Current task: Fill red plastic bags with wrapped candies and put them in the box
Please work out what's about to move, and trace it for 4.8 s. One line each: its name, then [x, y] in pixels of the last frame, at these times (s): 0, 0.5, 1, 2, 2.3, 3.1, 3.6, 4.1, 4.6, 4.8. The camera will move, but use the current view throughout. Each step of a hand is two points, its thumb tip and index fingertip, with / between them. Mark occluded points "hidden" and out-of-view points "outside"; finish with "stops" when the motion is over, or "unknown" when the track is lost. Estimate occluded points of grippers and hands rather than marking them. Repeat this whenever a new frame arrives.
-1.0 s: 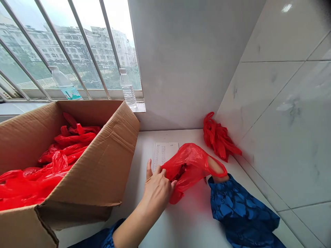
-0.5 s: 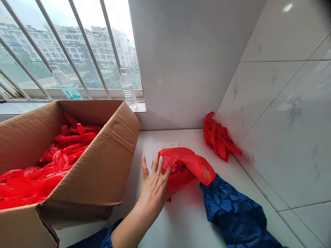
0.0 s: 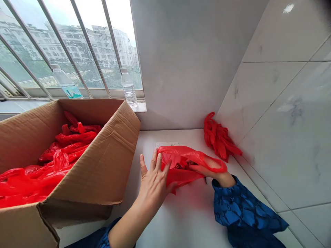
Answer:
red plastic bag of candies: [185, 166] [185, 174] [185, 177] [183, 178] [183, 178] [186, 167] [181, 171] [179, 171] [176, 178] [176, 177]
red candy with round white logo: hidden hidden hidden hidden hidden hidden hidden [177, 166] [172, 161] [174, 161]
left hand: [173, 180]/[171, 162] [176, 169]/[175, 163] [173, 166]/[176, 160] [169, 164]/[169, 170] [168, 164]/[168, 169] [185, 185]/[188, 176] [183, 201]/[176, 198] [171, 167]/[169, 164] [170, 160]/[168, 152] [174, 164]/[170, 148]
right hand: [185, 165]/[182, 162] [180, 169]/[173, 163] [179, 167]/[172, 161] [184, 163]/[175, 160] [185, 162]/[175, 160] [182, 161]/[182, 161] unknown

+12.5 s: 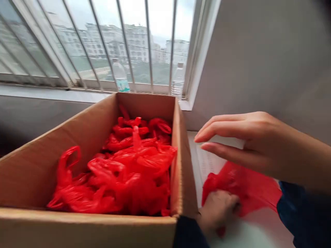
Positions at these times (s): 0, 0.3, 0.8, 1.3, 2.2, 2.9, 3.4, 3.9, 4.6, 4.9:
red plastic bag of candies: [241, 189] [237, 183] [238, 181] [251, 190] [269, 190] [297, 195] [302, 198] [309, 204] stops
dark maroon candy packet: hidden hidden hidden hidden hidden [267, 192] [279, 192] [278, 186] [277, 190] [280, 191]
left hand: [234, 204]/[233, 203] [236, 198]/[235, 197] [230, 183]/[227, 179] [224, 199]/[219, 179] [258, 187]/[260, 183] [288, 182]/[281, 181] [313, 206]/[281, 171] [295, 189]/[267, 166] [290, 190]/[267, 169] [293, 192]/[270, 170]
right hand: [204, 145]/[199, 150] [312, 186]/[293, 178] [305, 216]/[281, 180] [314, 186]/[316, 192] outside outside/[310, 179] [312, 185]/[326, 205] [315, 186]/outside [303, 184]/[307, 197] [303, 184]/[313, 199]

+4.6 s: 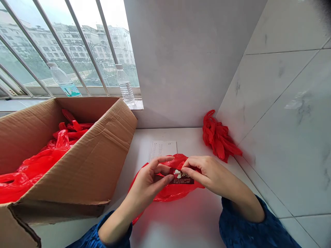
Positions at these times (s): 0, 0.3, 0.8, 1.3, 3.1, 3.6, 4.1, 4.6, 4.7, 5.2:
red plastic bag of candies: [168, 185] [168, 185] [168, 185] [168, 185] [168, 178] [166, 178] [165, 178] [166, 180] [166, 180] [161, 179]
dark maroon candy packet: [182, 176] [183, 177] [182, 177] [182, 176] [167, 185] [167, 185] [167, 185] [167, 185] [167, 185] hidden
red candy with yellow lettering: hidden hidden hidden hidden hidden hidden hidden [169, 171] [172, 173] [176, 183]
right hand: [184, 168]/[187, 179] [184, 169]/[190, 180] [185, 168]/[188, 179] [193, 160]/[195, 174] [197, 168]/[186, 161] [196, 169]/[186, 162] [196, 169]/[186, 161] [196, 168]/[186, 161] [196, 168]/[186, 162] [187, 174]/[182, 179]

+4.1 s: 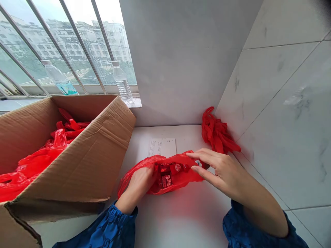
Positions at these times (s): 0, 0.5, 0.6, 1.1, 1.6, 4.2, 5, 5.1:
red plastic bag of candies: [163, 175] [164, 177] [164, 177] [159, 176] [159, 176] [189, 204] [181, 203] [180, 205]
red candy with yellow lettering: hidden [168, 168] [171, 170] [174, 180] [176, 168] hidden hidden hidden
left hand: [156, 170]/[159, 171] [164, 166]/[166, 164] [166, 168]/[168, 167] [171, 177]/[178, 164] [175, 175]/[174, 173] [175, 146]/[175, 142] [168, 170]/[169, 183] [167, 166]/[170, 177]
right hand: [194, 165]/[184, 158] [194, 164]/[184, 157] [194, 164]/[184, 158] [185, 170]/[180, 175] [186, 163]/[190, 173] unknown

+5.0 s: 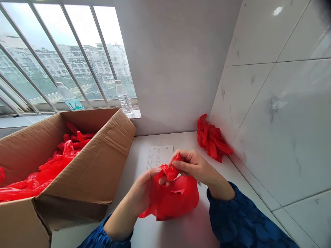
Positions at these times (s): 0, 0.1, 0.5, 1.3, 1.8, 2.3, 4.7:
red plastic bag of candies: [173, 195] [173, 197] [166, 204] [169, 179] [175, 180] [160, 180] hidden
left hand: [163, 169]/[164, 181] [163, 167]/[165, 176] [165, 167]/[169, 164] [153, 157]/[150, 158] [179, 185]/[174, 163] [161, 160]/[159, 168] unknown
right hand: [172, 163]/[171, 168] [170, 173]/[170, 178] [171, 172]/[171, 173] [207, 174]/[213, 178] [171, 160]/[175, 162] unknown

